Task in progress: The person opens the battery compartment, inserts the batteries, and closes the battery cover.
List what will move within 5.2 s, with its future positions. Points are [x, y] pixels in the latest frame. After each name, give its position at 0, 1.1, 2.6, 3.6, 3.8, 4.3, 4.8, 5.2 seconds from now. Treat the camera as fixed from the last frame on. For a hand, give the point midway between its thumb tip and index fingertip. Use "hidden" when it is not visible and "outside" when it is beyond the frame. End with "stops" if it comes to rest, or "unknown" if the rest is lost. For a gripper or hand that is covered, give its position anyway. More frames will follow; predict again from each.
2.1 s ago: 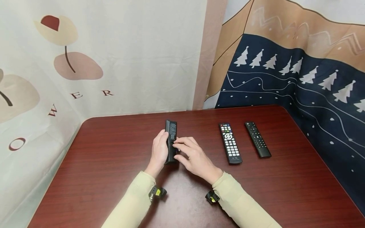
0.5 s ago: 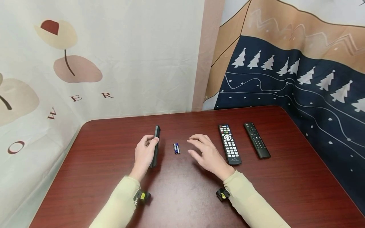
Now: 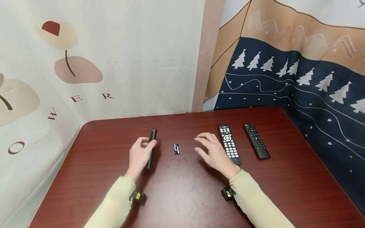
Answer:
black remote with small grey buttons: [152, 148] [139, 149] [136, 149] [128, 152] stops
slim black remote: [257, 141] [257, 141] [257, 141] [255, 138] [255, 138] [253, 137] [247, 135] [240, 137]
left hand: [147, 140] [136, 143] [129, 144] [128, 146] [129, 145] [132, 144] [139, 143] [146, 143]
right hand: [190, 144] [215, 137] [245, 135] [251, 138] [251, 137] [248, 135] [244, 133] [236, 134]

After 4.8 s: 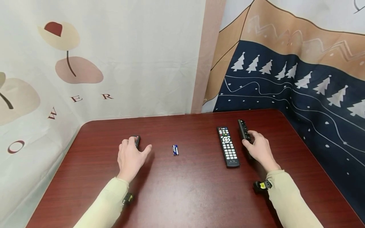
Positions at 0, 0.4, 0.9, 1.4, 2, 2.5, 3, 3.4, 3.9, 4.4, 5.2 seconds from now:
slim black remote: [246, 137] [239, 139] [229, 140] [220, 141] [210, 141] [204, 142] [200, 142] [202, 142] [205, 144] [206, 144] [203, 145]
black battery cover: hidden hidden hidden hidden [212, 157] [205, 157] [201, 158] [200, 157] [204, 159] stops
left hand: [139, 144] [146, 144] [154, 144] [166, 145] [179, 148] [191, 153] [198, 156] [196, 156] [199, 160] [200, 160] [202, 163]
right hand: [242, 135] [235, 135] [225, 138] [216, 138] [206, 139] [201, 138] [197, 138] [198, 134] stops

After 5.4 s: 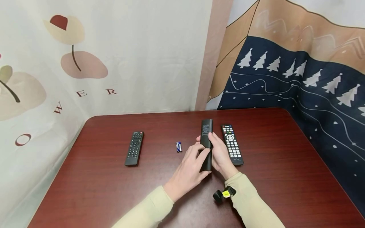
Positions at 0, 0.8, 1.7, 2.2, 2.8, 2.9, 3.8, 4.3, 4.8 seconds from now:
black battery cover: [206, 160] [201, 160] [190, 159] [182, 157] [176, 156] [174, 157] [169, 155] stops
left hand: [205, 161] [201, 160] [188, 161] [181, 159] [174, 156] [173, 157] [168, 159] [167, 158] [170, 152]

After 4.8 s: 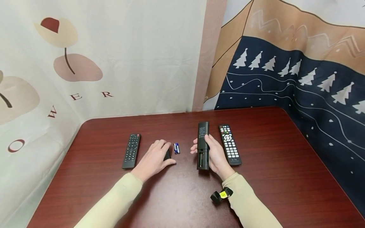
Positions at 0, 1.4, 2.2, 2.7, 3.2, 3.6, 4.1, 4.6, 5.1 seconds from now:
blue and white battery: [175, 148] [175, 148] [177, 149] [180, 152] [186, 154] [191, 157] [195, 160] [199, 162] [200, 161]
left hand: [168, 154] [171, 150] [172, 152] [175, 155] [182, 156] [187, 156] [192, 161] [195, 163] [196, 163]

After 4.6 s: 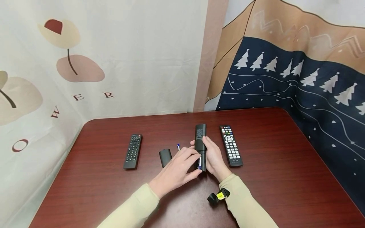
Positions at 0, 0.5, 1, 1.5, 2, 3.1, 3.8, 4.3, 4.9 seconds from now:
left hand: [196, 164] [197, 164] [197, 163] [198, 163] [197, 164] [191, 160] [182, 155] [179, 152] [176, 151]

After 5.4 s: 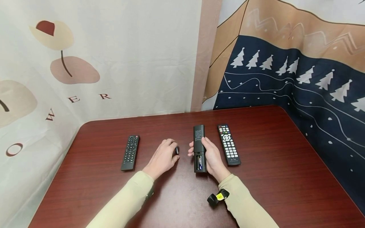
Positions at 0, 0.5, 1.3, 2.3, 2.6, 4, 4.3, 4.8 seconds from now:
blue and white battery: [177, 150] [177, 150] [177, 150] [185, 153] [188, 154] [196, 162] stops
left hand: [173, 153] [172, 154] [173, 153] [182, 155] [185, 155] [192, 163] [192, 163] [195, 166]

